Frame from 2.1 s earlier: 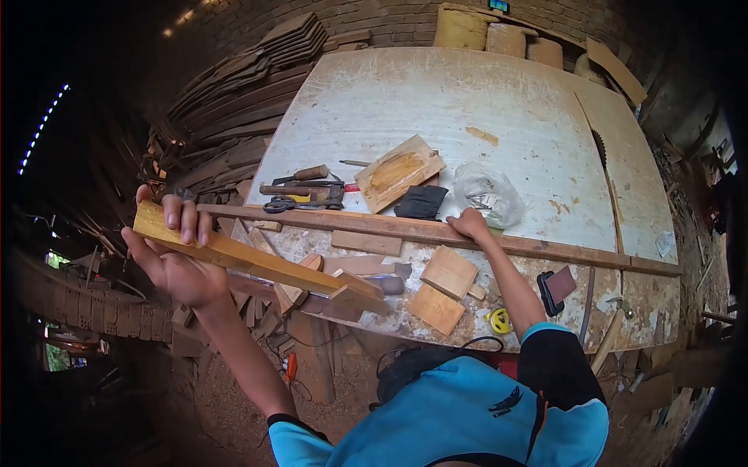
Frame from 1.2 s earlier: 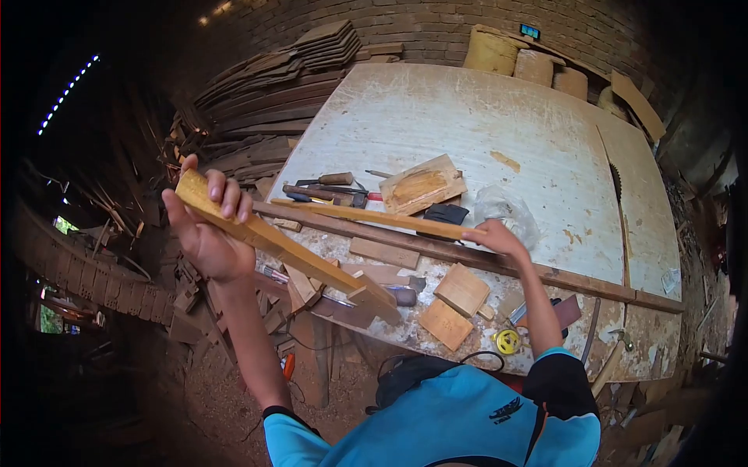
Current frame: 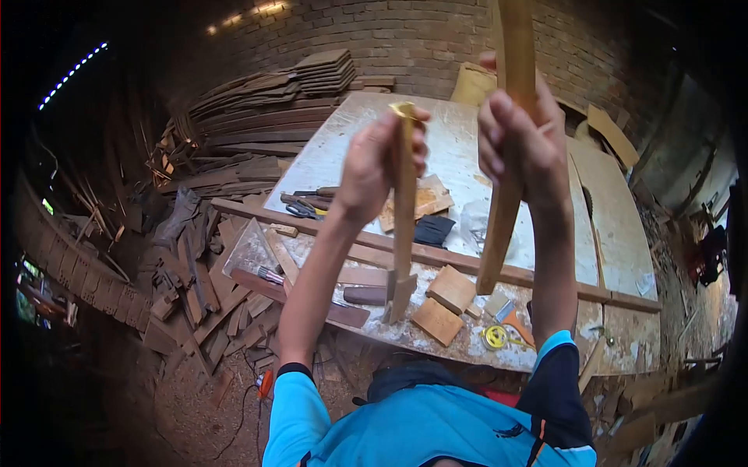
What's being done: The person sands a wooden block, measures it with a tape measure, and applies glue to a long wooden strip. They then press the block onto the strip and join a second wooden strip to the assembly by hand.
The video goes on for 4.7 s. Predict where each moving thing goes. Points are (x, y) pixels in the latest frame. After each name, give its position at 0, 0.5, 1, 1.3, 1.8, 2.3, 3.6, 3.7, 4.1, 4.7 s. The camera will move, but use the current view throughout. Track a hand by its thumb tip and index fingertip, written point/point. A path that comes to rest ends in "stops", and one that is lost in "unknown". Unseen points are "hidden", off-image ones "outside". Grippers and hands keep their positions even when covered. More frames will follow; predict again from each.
wooden strip with pale curved pieces attached: (403, 228) (440, 229) (473, 241) (477, 246) (485, 263) (439, 253) (426, 254) (426, 256) stops
plain yellow wooden strip: (514, 117) (513, 43) (534, 55) (565, 63) (601, 88) (588, 84) (567, 97) (566, 99) (560, 103) (556, 99)
left hand: (381, 108)/(429, 116) (461, 130)/(485, 139) (556, 192)/(550, 174) (565, 191)/(545, 190) (577, 204)/(561, 183) (530, 142)/(508, 142) (529, 208)/(517, 166) (529, 209)/(517, 166) (528, 211)/(517, 165) (518, 214)/(514, 145)

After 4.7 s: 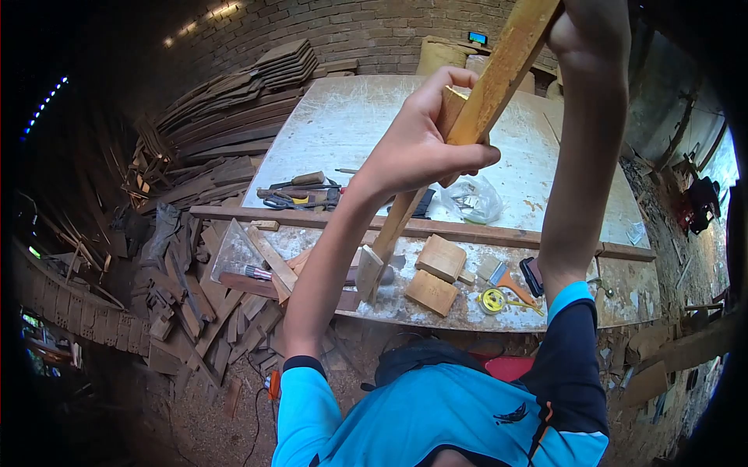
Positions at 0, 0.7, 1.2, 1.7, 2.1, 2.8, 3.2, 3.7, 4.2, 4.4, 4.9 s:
wooden strip with pale curved pieces attached: (397, 217) (402, 211) (437, 195) (469, 215) (457, 229) (445, 243) (429, 252) stops
plain yellow wooden strip: (518, 44) (509, 44) (546, 34) (611, 99) (612, 136) (565, 200) stops
left hand: (495, 160)/(481, 93) (475, 152)/(439, 31) (504, 147)/(487, 46) (551, 179)/(556, 111) (548, 194)/(536, 181) (506, 183)/(495, 174) (488, 192)/(481, 176) (464, 215)/(461, 187) (484, 443)/(490, 450) outside unknown

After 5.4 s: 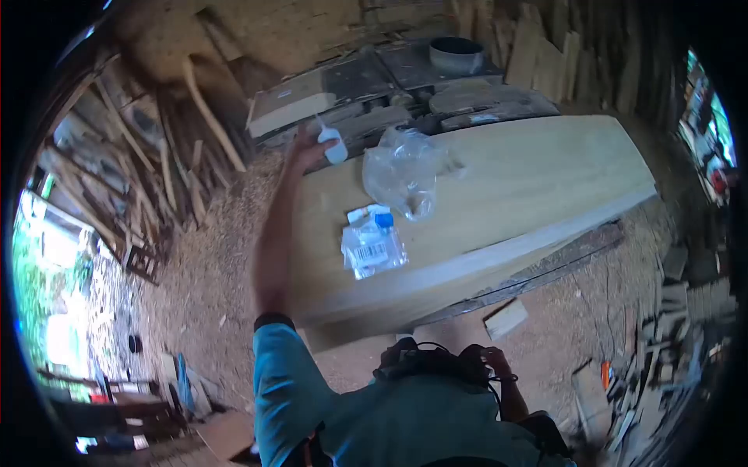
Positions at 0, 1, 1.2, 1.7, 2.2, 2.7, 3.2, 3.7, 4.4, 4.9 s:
white plastic glue bottle: (333, 145) (629, 404) outside outside outside stops
left hand: (331, 139)/(314, 127) (617, 418)/(649, 394) outside unknown
right hand: (482, 354)/(482, 351) (539, 458)/(554, 451) outside outside outside unknown

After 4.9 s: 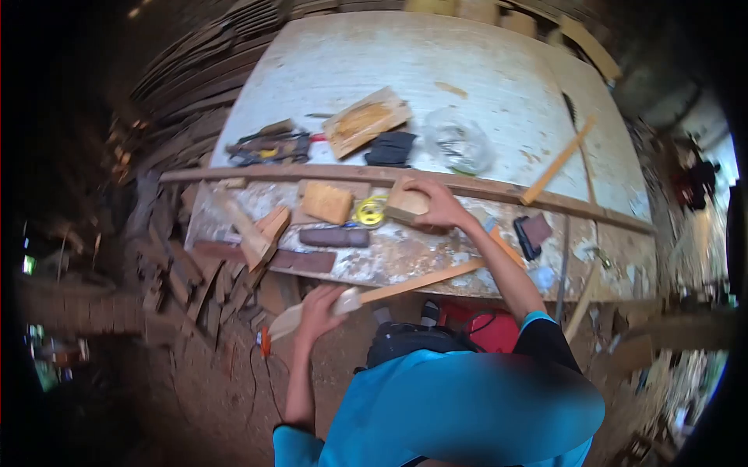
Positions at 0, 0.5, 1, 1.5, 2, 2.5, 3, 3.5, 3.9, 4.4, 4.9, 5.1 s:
wooden strip with pale curved pieces attached: (386, 292) (320, 308) (405, 289) (526, 252) stops
thick pale wooden block with a peg: (408, 202) (391, 195) (371, 187) (354, 179) stops
small clump of sawdust: hidden hidden hidden hidden hidden hidden hidden (328, 377) hidden hidden hidden (449, 217)
left hand: (345, 316)/(343, 289) (390, 249)/(388, 241) (398, 286)/(392, 259) (360, 386)/(356, 384) (411, 423)/(408, 425) (344, 412)/(346, 410) (327, 371)/(321, 372) (330, 376)/(330, 376) (339, 364)/(342, 359) (444, 223)/(438, 217) (449, 220)/(459, 209) (461, 252)/(460, 241)
right hand: (417, 221)/(408, 189) (355, 186)/(346, 160) (359, 189)/(351, 158) (369, 234)/(361, 202) (366, 259)/(356, 233) (372, 254)/(377, 234) (392, 257)/(395, 243) (380, 256)/(383, 242) (362, 269)/(367, 255) (468, 326)/(466, 315) (533, 281)/(555, 273) (534, 270)/(552, 265)

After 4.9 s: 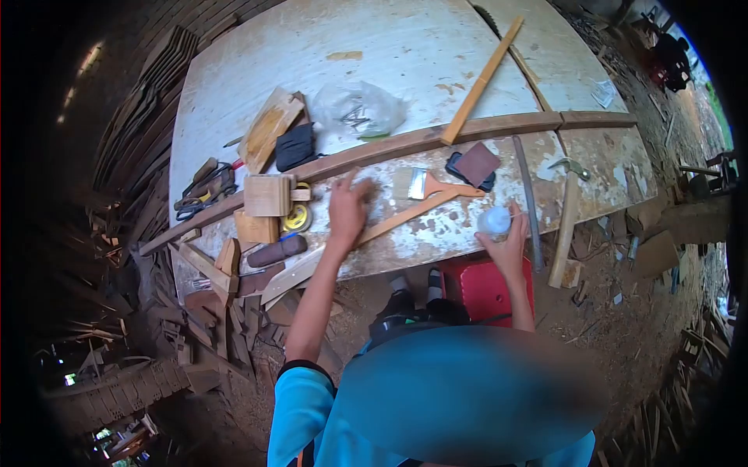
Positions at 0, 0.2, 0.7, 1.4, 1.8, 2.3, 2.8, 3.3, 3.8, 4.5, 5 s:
plain yellow wooden strip: (484, 79) (484, 79) (484, 79) (484, 79) (484, 79) (484, 79) (525, 67) (620, 69) (605, 141) (582, 268) (526, 374)
claw hammer with wooden handle: (567, 219) (567, 219) (567, 219) (576, 189) (564, 107) stops
long dark metal file: (528, 201) (528, 201) (528, 201) (560, 166) (539, 96) (532, 93) stops
paintbrush with orange handle: (430, 184) (430, 184) (430, 184) (414, 180) (406, 181) (419, 173) (421, 156) (423, 141) stops
reddish sandpaper on a black pad: (475, 166) (475, 166) (475, 166) (485, 166) (486, 161) (508, 161) (489, 147) (438, 100) stops
left hand: (361, 197)/(367, 182) (385, 226)/(382, 214) (435, 211)/(437, 197) (476, 193)/(502, 161) (476, 177)/(500, 155) (492, 164)/(523, 160) (468, 147)/(502, 136) (440, 98)/(439, 80) (454, 40)/(469, 19) (397, 259)/(387, 255) (436, 340)/(418, 332)
right hand: (483, 229)/(508, 211) (482, 214)/(505, 201) (543, 245)/(588, 230) (558, 220)/(579, 195) (558, 136)/(573, 114) (503, 77)/(517, 71) (514, 55)/(516, 63) (623, 123)/(620, 120) (663, 227)/(670, 226) (666, 271)/(672, 287) (580, 393)/(586, 389)

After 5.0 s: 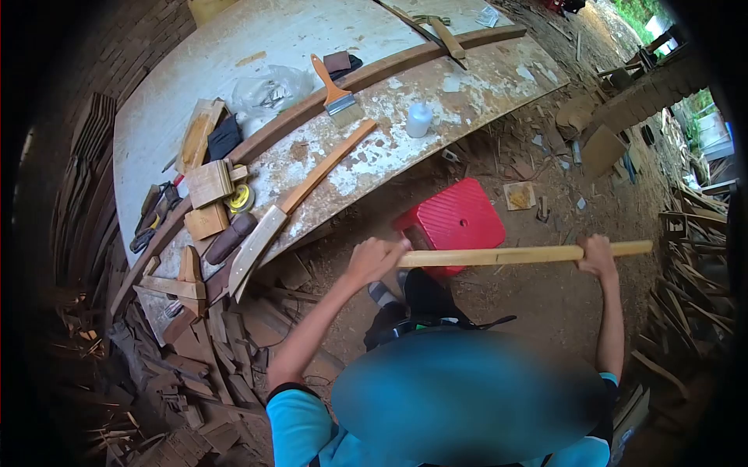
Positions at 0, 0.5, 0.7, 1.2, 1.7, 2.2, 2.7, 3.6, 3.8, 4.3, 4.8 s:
plain yellow wooden strip: (514, 255) (543, 218) (526, 168) (503, 152) (507, 158) (520, 158) (565, 120) (551, 139) (573, 109) (591, 259) (539, 263)
left hand: (406, 249)/(387, 255) (492, 131)/(479, 149) (472, 82)/(461, 96) (457, 81)/(436, 73) (461, 83)/(441, 80) (460, 87)/(462, 100) (550, 49)/(552, 59) (643, 134)/(613, 103) (612, 186)/(575, 154) (504, 353)/(491, 327) (444, 379)/(445, 369)
right hand: (580, 256)/(584, 250) (578, 269)/(580, 264) (562, 223)/(564, 221) (546, 211)/(548, 209) (539, 208)/(540, 206) (550, 202)/(554, 200) (568, 171)/(570, 172) (576, 191)/(576, 189) (589, 183)/(586, 180) (641, 167)/(631, 176) (566, 155)/(561, 163)

